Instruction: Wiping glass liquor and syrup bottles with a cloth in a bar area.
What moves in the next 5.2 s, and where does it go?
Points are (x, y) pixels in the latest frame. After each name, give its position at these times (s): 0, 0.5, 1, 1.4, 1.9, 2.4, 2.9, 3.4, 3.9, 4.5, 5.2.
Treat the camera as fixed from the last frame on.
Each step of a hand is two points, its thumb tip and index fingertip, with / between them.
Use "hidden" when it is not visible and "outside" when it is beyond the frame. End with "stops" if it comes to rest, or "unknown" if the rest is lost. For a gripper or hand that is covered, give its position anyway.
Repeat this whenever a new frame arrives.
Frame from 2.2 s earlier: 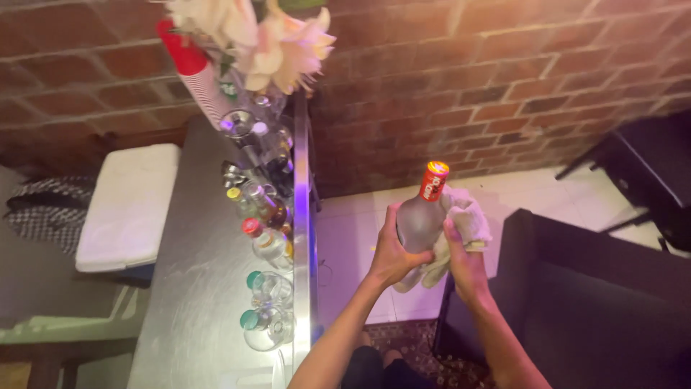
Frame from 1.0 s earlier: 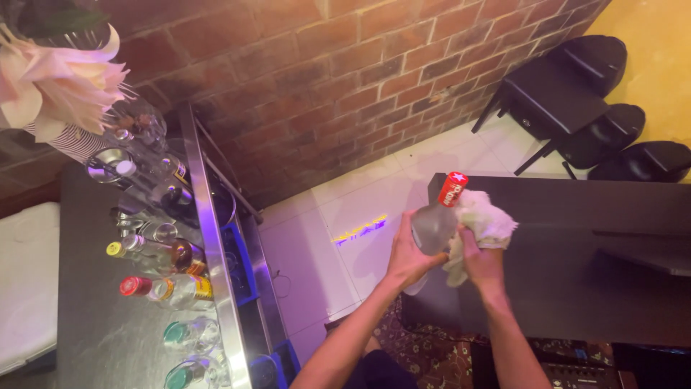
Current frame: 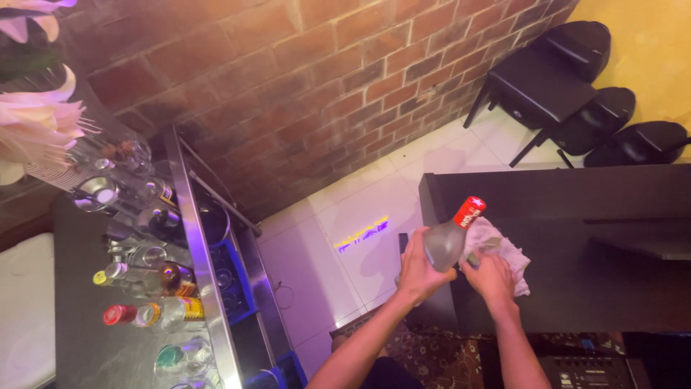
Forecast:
frosted bottle with red star cap: (448, 240) (383, 233) (272, 252) (212, 261) (157, 248) (122, 242) (100, 238) (106, 231) (109, 230) (114, 228) (101, 238)
white cloth: (499, 252) (467, 251) stops
small steel jigger: (149, 257) (149, 257) (149, 257) (149, 257) (149, 257) hidden hidden hidden (148, 241) (141, 245) (134, 249)
left hand: (452, 272)/(431, 229) (397, 258)/(367, 224) (293, 270)/(247, 247) (236, 277)/(179, 260) (107, 319)/(60, 290) outside (84, 249)/(83, 241) (123, 240)/(121, 234) (141, 244)/(133, 236) (137, 235)/(143, 230) (112, 242)/(115, 236)
right hand: (459, 269)/(476, 254) (394, 237)/(393, 214) (253, 286)/(254, 238) (189, 301)/(186, 252) (145, 269)/(144, 226) (112, 262)/(104, 222) (86, 259)/(79, 220) (91, 251)/(87, 214) (96, 250)/(92, 215) (98, 250)/(97, 215) (92, 258)/(81, 223)

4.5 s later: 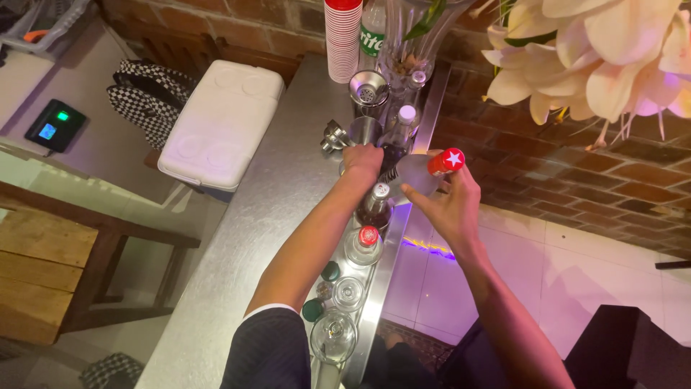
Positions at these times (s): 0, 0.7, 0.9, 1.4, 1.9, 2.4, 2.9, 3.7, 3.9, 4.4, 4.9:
frosted bottle with red star cap: (420, 173) (398, 169) (391, 167) (388, 172) (389, 173) (388, 172) (385, 180) stops
left hand: (371, 163)/(374, 161) (349, 152)/(350, 148) (348, 148)/(350, 146) (346, 148)/(349, 147) (354, 163)/(354, 156) (363, 164)/(358, 161) (316, 145)/(318, 142) (407, 253)/(404, 225) (445, 288)/(441, 261) (458, 354)/(454, 331) (466, 368)/(457, 340)
right hand: (404, 186)/(430, 157) (390, 185)/(405, 150) (383, 185)/(395, 148) (383, 190)/(385, 155) (385, 192)/(384, 159) (386, 193)/(392, 152) (390, 202)/(414, 153) (445, 273)/(454, 238) (467, 299)/(478, 262) (485, 366)/(493, 319) (492, 383)/(495, 338)

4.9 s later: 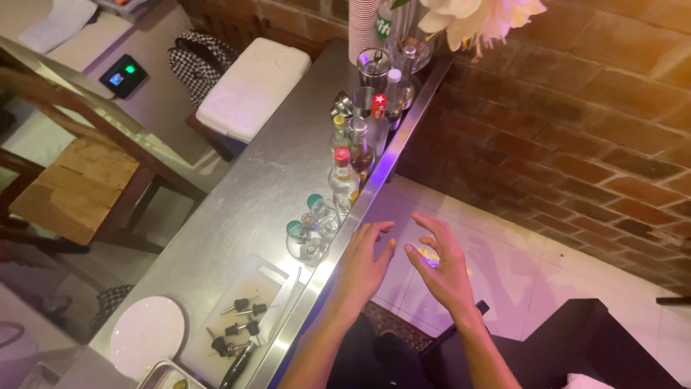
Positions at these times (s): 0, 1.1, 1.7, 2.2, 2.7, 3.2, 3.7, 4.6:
left hand: (394, 245)/(391, 223) (412, 198)/(414, 180) (449, 209)/(453, 190) (478, 199)/(480, 178) (445, 185)/(443, 161) (393, 163)/(387, 142) (378, 110)/(376, 88) (390, 88)/(387, 70)
right hand: (407, 249)/(414, 215) (429, 206)/(447, 177) (470, 215)/(490, 188) (502, 198)/(520, 170) (465, 182)/(475, 152) (407, 165)/(412, 135) (397, 129)/(405, 106) (387, 98)/(406, 69)

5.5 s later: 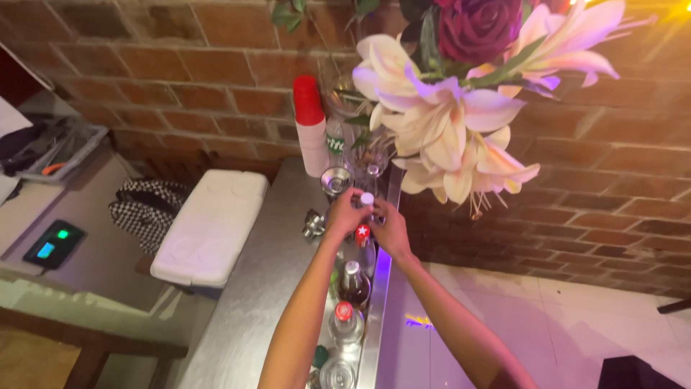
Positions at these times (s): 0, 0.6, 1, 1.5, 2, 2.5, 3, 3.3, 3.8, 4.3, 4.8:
left hand: (372, 209)/(363, 195) (375, 214)/(366, 198) (375, 213)/(371, 198) (378, 213)/(371, 200) (342, 207)/(339, 199) (339, 209)/(334, 207) (369, 205)/(363, 205) (392, 221)/(383, 217) (380, 345)/(374, 340) outside outside
right hand: (369, 217)/(374, 198) (370, 223)/(375, 203) (369, 222)/(374, 210) (370, 219)/(375, 210) (371, 212)/(377, 188) (373, 204)/(375, 188) (403, 214)/(403, 200) (418, 232)/(415, 215) (427, 311)/(419, 286) (386, 366)/(375, 340) (346, 364)/(338, 337)

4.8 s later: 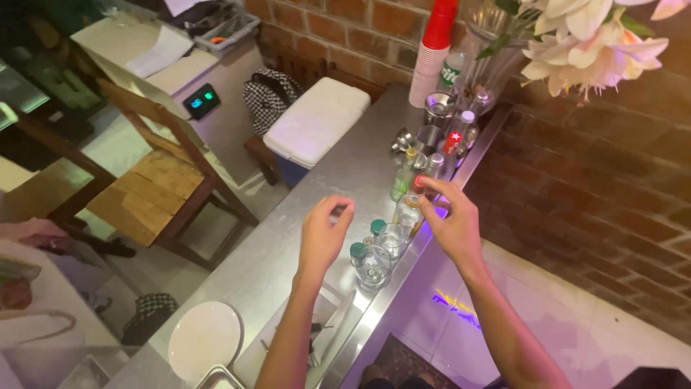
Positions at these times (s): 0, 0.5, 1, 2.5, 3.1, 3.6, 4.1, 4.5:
clear syrup bottle with yellow cap: (404, 176) (404, 176) (402, 175) (384, 144) (460, 166) (547, 270) (649, 367) outside
left hand: (352, 207)/(351, 204) (384, 173)/(386, 169) (407, 173)/(404, 143) (397, 123)/(386, 112) (496, 132)/(483, 106) (522, 263)/(526, 252) (637, 351)/(646, 352) (659, 368)/(650, 368)
right hand: (419, 201)/(421, 178) (416, 165)/(421, 146) (420, 160)/(425, 141) (405, 152)/(409, 132) (420, 202)/(457, 155) (520, 283)/(547, 261) outside outside

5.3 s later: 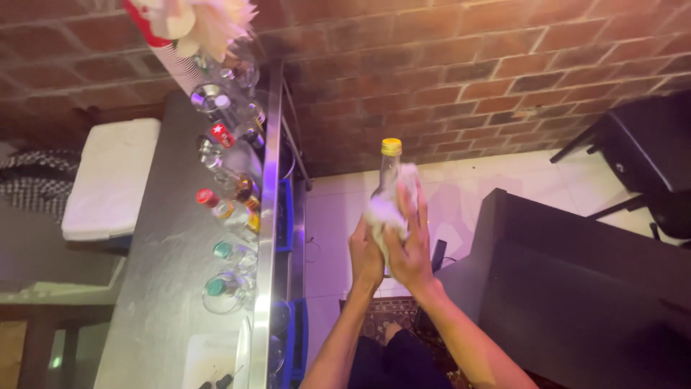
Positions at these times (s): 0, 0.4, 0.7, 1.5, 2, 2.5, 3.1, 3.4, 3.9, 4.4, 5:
white cloth: (393, 207) (380, 215) (381, 214) (365, 201) (374, 249) (394, 269) (422, 243) (442, 225) (445, 208) (473, 217) (505, 228)
clear syrup bottle with yellow cap: (389, 200) (369, 207) (368, 204) (354, 191) (368, 192) (358, 224) (395, 237) (408, 255) (411, 237) (420, 224) (465, 222)
left hand: (379, 215)/(386, 211) (349, 218)/(369, 217) (349, 220)/(369, 220) (339, 210)/(350, 218) (354, 213)/(356, 194) (376, 233)/(358, 210) (407, 244)/(398, 223) (418, 255)/(416, 233) (428, 251)/(406, 226) (429, 235)/(420, 213) (481, 235)/(466, 207)
right hand: (385, 226)/(397, 186) (382, 214)/(379, 212) (373, 224)/(390, 193) (359, 208)/(357, 197) (360, 245)/(366, 227) (409, 234)/(390, 222) (427, 212)/(393, 212) (436, 211)/(414, 186) (411, 203)/(420, 197) (481, 198)/(463, 185) (492, 219)/(508, 199)

